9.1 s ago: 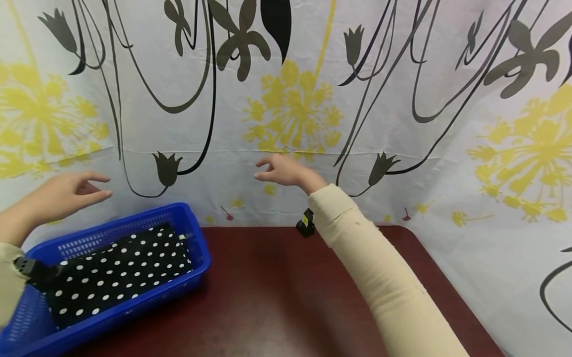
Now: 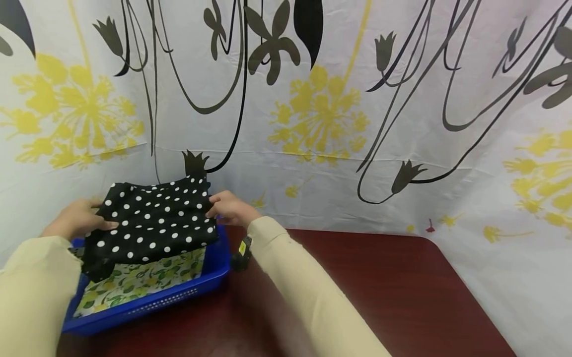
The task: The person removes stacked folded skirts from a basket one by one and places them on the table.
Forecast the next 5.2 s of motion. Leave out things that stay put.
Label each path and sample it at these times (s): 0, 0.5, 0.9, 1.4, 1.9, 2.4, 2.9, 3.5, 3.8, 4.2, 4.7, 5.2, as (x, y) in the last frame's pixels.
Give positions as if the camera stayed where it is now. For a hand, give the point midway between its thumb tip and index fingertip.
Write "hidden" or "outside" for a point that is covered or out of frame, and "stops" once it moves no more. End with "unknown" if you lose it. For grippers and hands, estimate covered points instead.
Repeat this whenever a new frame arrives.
black polka-dot skirt: (156, 222) (187, 206) (222, 196) (256, 195) (289, 203) (314, 224) (318, 244) (315, 256) stops
right hand: (209, 210) (240, 197) (273, 190) (302, 192) (332, 204) (353, 228) (355, 251) (354, 263) (356, 262) (360, 256) (357, 248) (322, 246)

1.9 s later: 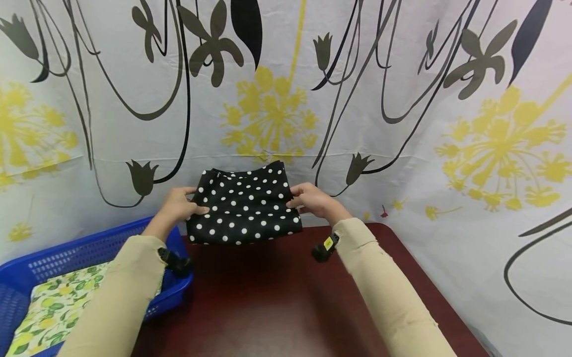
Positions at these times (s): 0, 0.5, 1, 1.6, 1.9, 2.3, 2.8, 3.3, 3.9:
black polka-dot skirt: (244, 205) (272, 223) (279, 243) (277, 256) stops
left hand: (207, 199) (236, 215) (247, 236) (247, 253) (245, 253) (241, 254) (243, 261) (227, 265) (168, 257)
right hand: (289, 202) (311, 223) (316, 245) (317, 257) (318, 256) (322, 250) (318, 242) (282, 245) (228, 245)

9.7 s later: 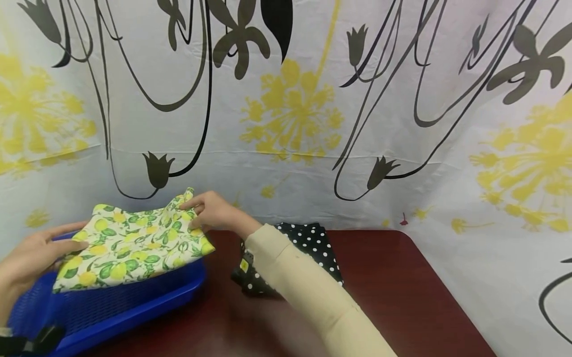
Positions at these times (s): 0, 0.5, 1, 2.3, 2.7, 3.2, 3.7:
lemon-print skirt: (136, 244) (172, 237) (224, 237) (303, 287) (308, 308) (308, 320) hidden
left hand: (91, 232) (128, 223) (180, 222) (258, 271) (263, 296) (265, 319) unknown
right hand: (189, 218) (224, 211) (273, 214) (353, 272) (357, 295) (356, 313) unknown

